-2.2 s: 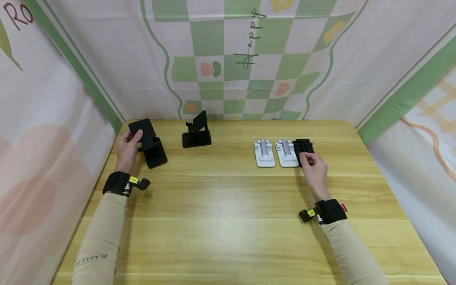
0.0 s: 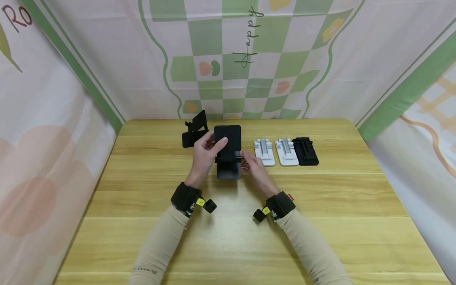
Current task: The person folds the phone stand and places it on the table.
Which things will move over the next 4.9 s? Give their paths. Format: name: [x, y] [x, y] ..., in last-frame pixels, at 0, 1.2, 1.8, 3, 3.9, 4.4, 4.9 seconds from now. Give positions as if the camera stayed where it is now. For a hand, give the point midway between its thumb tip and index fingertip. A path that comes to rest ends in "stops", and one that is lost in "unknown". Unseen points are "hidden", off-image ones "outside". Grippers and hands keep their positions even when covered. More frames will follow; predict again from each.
black folding phone stand: [228, 152] [230, 155] [231, 156] [229, 159] stops
left hand: [232, 136] [236, 141] [241, 147] [238, 148] [237, 148] [237, 148] [239, 140]
right hand: [248, 153] [245, 156] [246, 158] [242, 159] stops

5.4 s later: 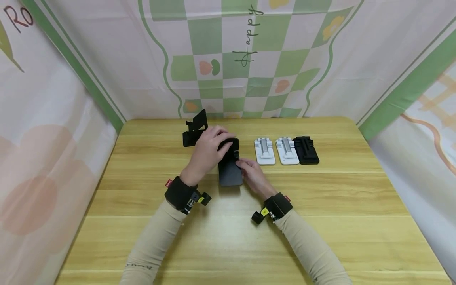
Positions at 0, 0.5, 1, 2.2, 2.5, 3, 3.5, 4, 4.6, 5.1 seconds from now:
left hand: [242, 139] [243, 142] [242, 145] [245, 165] [247, 168] [247, 171] [247, 171] [236, 158] stops
right hand: [242, 162] [241, 162] [242, 162] [248, 156] stops

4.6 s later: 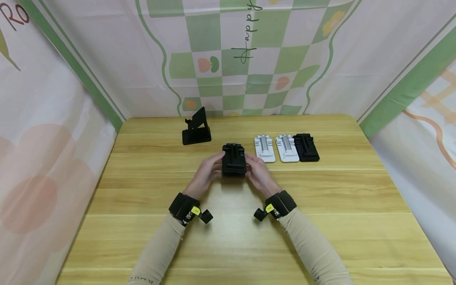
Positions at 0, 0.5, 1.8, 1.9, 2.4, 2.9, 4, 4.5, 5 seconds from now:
black folding phone stand: [234, 160] [233, 160] [233, 160] [233, 161] [233, 161] [233, 162] [239, 146] [243, 146] [242, 148]
left hand: [233, 155] [234, 157] [234, 158] [234, 158] [235, 159] [235, 160] [239, 143] [243, 141] [242, 145]
right hand: [248, 154] [248, 155] [247, 156] [248, 156] [249, 157] [248, 158] [273, 141] [277, 143] [279, 145]

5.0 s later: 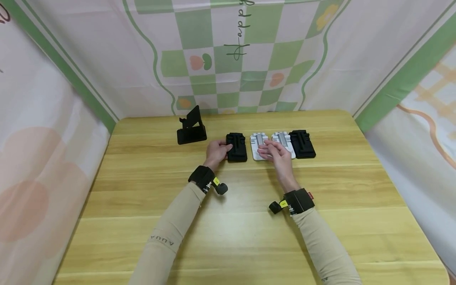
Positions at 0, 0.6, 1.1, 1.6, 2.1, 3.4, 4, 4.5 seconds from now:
black folding phone stand: [192, 127] [192, 127] [192, 127] [192, 127] [192, 127] [189, 129] [208, 123] [225, 126]
left hand: [238, 144] [238, 144] [237, 144] [231, 147] [220, 154] [206, 161] [207, 160] [208, 153]
right hand: [275, 142] [273, 144] [272, 145] [256, 141] [229, 128] [202, 119] [223, 116] [243, 118]

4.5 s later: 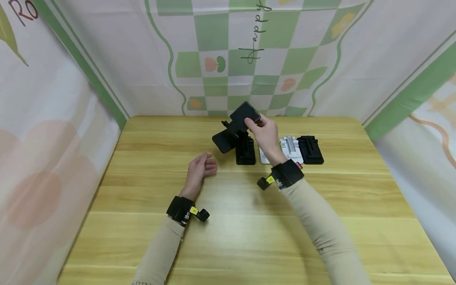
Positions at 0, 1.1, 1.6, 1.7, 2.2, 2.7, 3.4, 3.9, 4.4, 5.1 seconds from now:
black folding phone stand: [236, 128] [244, 160] [243, 160] [243, 160] [244, 161] [243, 163] [243, 164] stops
left hand: [217, 154] [244, 168] [244, 167] [244, 167] [244, 168] [244, 170] [245, 171] stops
right hand: [254, 121] [261, 150] [254, 150] [252, 151] stops

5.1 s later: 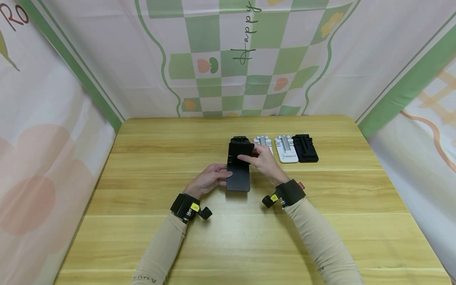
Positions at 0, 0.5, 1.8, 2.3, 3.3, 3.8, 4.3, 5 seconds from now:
left hand: [242, 172] [242, 171] [240, 168] [237, 167] stops
right hand: [246, 153] [250, 145] [242, 153] [240, 165] [240, 178] [236, 177] [252, 155] [248, 162]

